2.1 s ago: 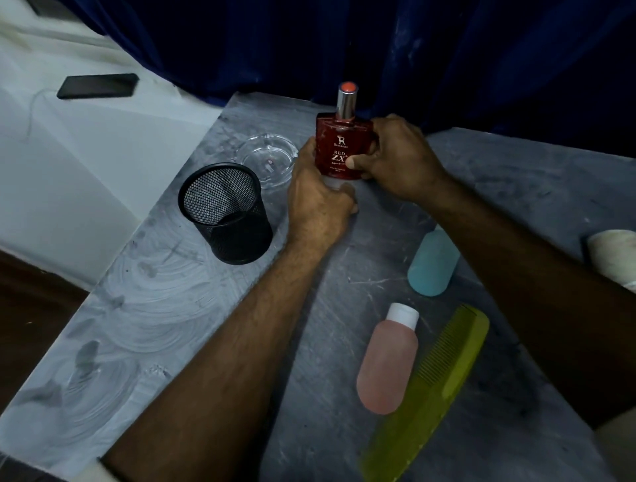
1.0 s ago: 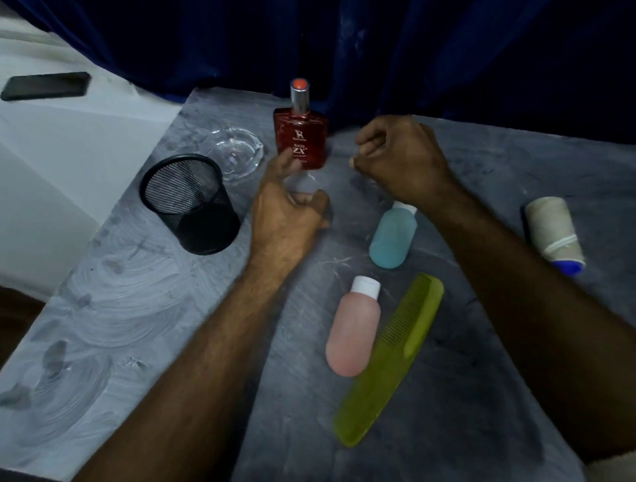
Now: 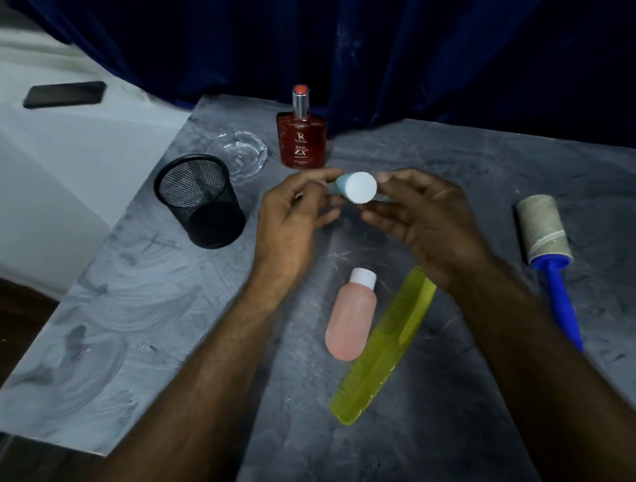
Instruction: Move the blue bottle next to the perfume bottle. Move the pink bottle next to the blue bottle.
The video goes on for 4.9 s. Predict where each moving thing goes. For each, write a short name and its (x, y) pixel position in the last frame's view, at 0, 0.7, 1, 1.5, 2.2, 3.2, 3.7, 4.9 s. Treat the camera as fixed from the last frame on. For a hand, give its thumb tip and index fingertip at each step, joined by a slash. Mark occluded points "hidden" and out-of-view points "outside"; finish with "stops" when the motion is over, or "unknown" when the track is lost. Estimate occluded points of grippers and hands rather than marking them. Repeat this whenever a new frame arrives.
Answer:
blue squeeze bottle with white cap: (354, 187) (295, 153) (292, 160) (287, 164) stops
pink squeeze bottle with white cap: (351, 316) (351, 316) (351, 316) (351, 316) (351, 316) (353, 317) (325, 252) (268, 199)
left hand: (317, 187)/(336, 175) (296, 178)/(277, 140) (303, 182)/(277, 144) (300, 185)/(269, 148) (301, 186)/(266, 151) (359, 309)/(342, 295) (308, 270)/(310, 249) (292, 245)/(250, 188)
right hand: (381, 181)/(376, 184) (299, 166)/(302, 134) (297, 170)/(304, 148) (291, 172)/(298, 155) (293, 173)/(301, 154) (366, 318)/(390, 316) (371, 268)/(351, 257) (275, 213)/(277, 185)

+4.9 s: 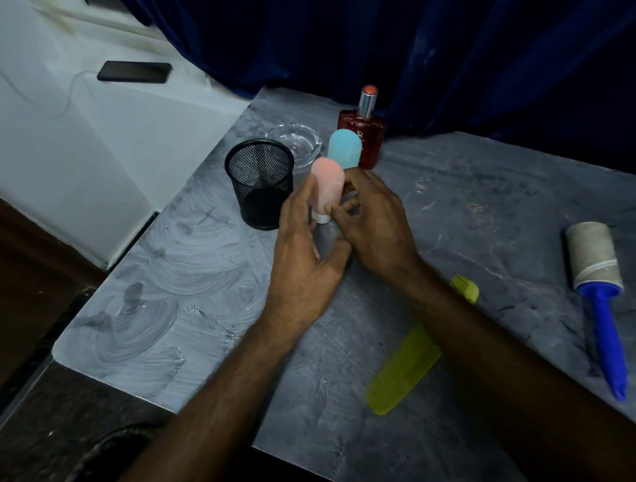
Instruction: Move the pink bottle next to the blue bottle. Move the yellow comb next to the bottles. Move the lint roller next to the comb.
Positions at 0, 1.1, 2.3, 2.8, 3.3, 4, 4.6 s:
yellow comb: (419, 353) (419, 353) (430, 338) (413, 216) (396, 207) (384, 211) (398, 213)
left hand: (345, 235)/(312, 176) (337, 255)/(306, 193) (409, 432)/(388, 377) (415, 287)/(405, 246) (384, 252)/(379, 224) (377, 260)/(363, 231) (405, 271)/(391, 236)
right hand: (330, 203)/(334, 177) (394, 220)/(401, 187) (469, 289)/(480, 271) (436, 170)/(441, 151) (420, 170)/(419, 163) (400, 173)/(405, 166) (484, 197)/(488, 185)

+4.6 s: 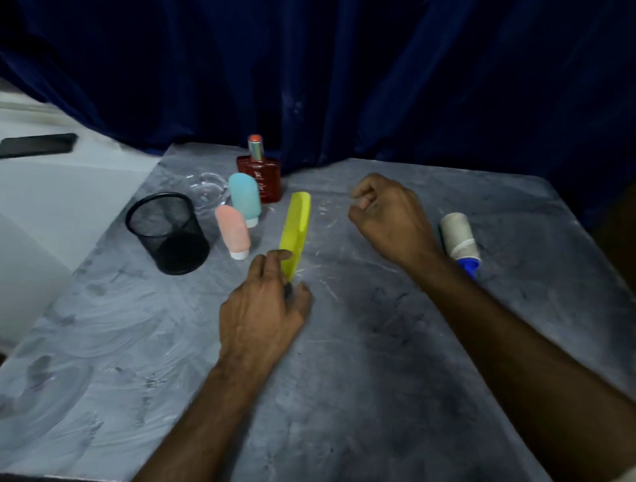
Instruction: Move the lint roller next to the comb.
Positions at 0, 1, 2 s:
lint roller with blue handle: (466, 261) (452, 262) (333, 240)
left hand: (305, 282)/(289, 255) (465, 312)/(457, 288) (338, 289)/(330, 258)
right hand: (355, 209)/(356, 198) (452, 284)/(456, 290) (337, 253)/(340, 264)

